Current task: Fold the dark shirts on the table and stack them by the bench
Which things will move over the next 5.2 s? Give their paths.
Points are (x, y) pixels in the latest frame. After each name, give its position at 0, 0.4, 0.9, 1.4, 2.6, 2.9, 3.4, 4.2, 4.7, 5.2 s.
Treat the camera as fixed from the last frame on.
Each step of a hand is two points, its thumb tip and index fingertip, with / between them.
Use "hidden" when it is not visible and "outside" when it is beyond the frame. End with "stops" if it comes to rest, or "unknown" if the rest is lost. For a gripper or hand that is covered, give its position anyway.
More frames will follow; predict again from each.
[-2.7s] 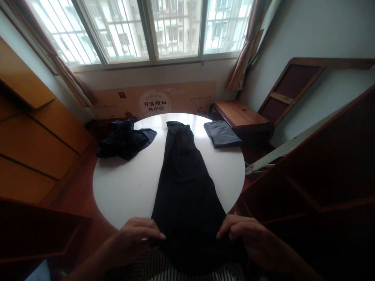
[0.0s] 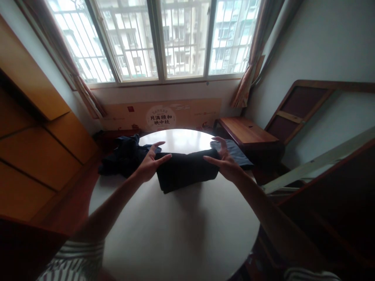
black garment: (187, 170) (184, 175) (185, 176) (186, 176) (182, 179) (182, 178) (181, 182) (181, 181) (181, 191) (195, 186)
left hand: (169, 155)/(164, 142) (171, 158)/(166, 157) (172, 168)/(171, 159) (172, 175)/(173, 166) (162, 172)/(163, 168) (162, 166)/(162, 170) (173, 171)/(174, 164) (175, 170)/(171, 169) (173, 185)/(172, 184) (184, 183)/(184, 176)
right hand: (204, 157)/(211, 139) (193, 163)/(201, 150) (192, 162)/(197, 151) (193, 169)/(196, 159) (198, 170)/(196, 162) (193, 160)/(192, 159) (174, 179)/(172, 167) (207, 190)/(206, 185) (189, 172)/(196, 175) (203, 169)/(204, 161)

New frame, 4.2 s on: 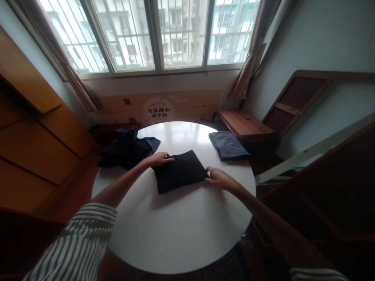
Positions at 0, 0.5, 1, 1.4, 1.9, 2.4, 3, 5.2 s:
black garment: (180, 172) (181, 180) (194, 175) (231, 141) (225, 148) (231, 144) stops
black polo shirt: (122, 151) (122, 151) (122, 151) (122, 151) (122, 151) (122, 151) (122, 151) (177, 162)
left hand: (175, 161)/(170, 160) (172, 174)/(172, 174) (183, 172)/(184, 166) (222, 141)/(221, 144) (218, 146)/(220, 152) (196, 159)/(196, 161) (165, 160)/(168, 155) (161, 158)/(161, 159)
right hand: (205, 179)/(205, 174) (188, 162)/(194, 165) (202, 159)/(202, 151) (234, 129)/(235, 124) (216, 140)/(216, 135) (207, 146)/(203, 148) (182, 168)/(179, 170) (192, 155)/(186, 149)

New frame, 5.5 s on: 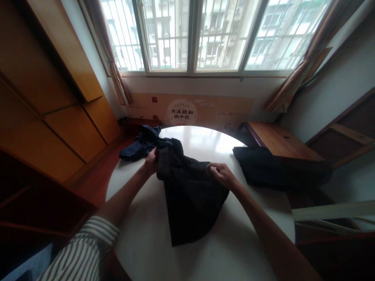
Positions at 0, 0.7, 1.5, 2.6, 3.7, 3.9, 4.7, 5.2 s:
black polo shirt: (190, 191) (194, 194) (196, 207) (185, 207) (187, 207) (188, 209) (188, 205) (190, 188)
right hand: (209, 169)/(205, 171) (203, 166)/(200, 169) (175, 220)/(168, 190) (211, 159)/(214, 154) (256, 180)/(256, 177) (223, 190)/(220, 180) (194, 167)/(198, 157) (197, 148)/(199, 144)

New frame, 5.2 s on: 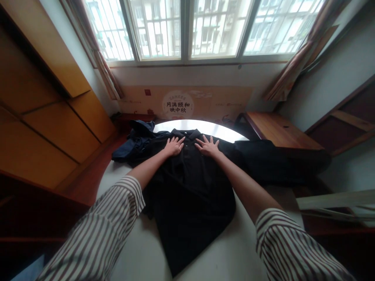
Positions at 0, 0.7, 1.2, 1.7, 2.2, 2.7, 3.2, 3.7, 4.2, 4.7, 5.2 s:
black polo shirt: (189, 187) (194, 181) (193, 200) (195, 203) (194, 202) (193, 222) (188, 201) (186, 197) (180, 196) stops
left hand: (183, 144)/(184, 137) (184, 145)/(182, 138) (160, 194)/(161, 188) (146, 222)/(152, 216) (143, 231)/(152, 219) (147, 232)/(153, 228) (182, 150)/(182, 143) (176, 140)/(177, 136) (157, 135)/(158, 133) (165, 135)/(165, 131) (143, 138)/(140, 139)
right hand: (194, 144)/(196, 139) (168, 249)/(172, 219) outside outside/(261, 255) outside/(283, 260) (272, 227)/(258, 224) (190, 156)/(189, 149) (191, 152)/(191, 146) stops

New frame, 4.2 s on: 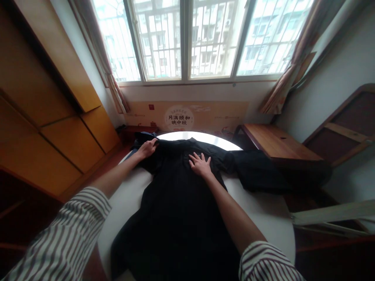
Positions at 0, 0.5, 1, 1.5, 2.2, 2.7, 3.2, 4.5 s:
black polo shirt: (179, 205) (179, 205) (179, 204) (181, 202) (180, 200) (182, 200) (189, 203) (193, 202)
left hand: (158, 145)/(159, 143) (165, 145)/(165, 141) (145, 147)/(143, 149) (183, 144)/(177, 149) (177, 143)/(180, 136) (185, 156)/(183, 151) stops
right hand: (189, 161)/(189, 155) (189, 161)/(189, 155) (189, 161)/(189, 156) (189, 161)/(189, 155) (189, 161)/(189, 156) (188, 161)/(189, 155) (209, 155)/(213, 152) (210, 157)/(213, 152)

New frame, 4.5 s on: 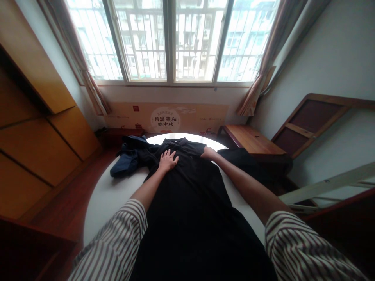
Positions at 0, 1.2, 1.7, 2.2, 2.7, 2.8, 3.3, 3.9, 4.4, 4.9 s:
black polo shirt: (187, 203) (188, 200) (189, 200) (185, 206) (185, 207) (185, 207) (186, 205) (187, 199) (187, 209) (184, 212)
left hand: (178, 157)/(175, 152) (178, 157)/(175, 152) (178, 157)/(175, 152) (163, 156)/(160, 151) (142, 150)/(138, 147) (139, 145)/(137, 140) (157, 150)/(156, 150) (146, 145)/(145, 144) (141, 258)/(145, 247) outside
right hand: (201, 157)/(203, 152) (204, 146)/(206, 144) (191, 156)/(194, 151) (167, 205)/(164, 191) outside/(129, 273) outside/(129, 273) outside/(130, 273) outside/(132, 271) outside/(168, 262) outside/(252, 258)

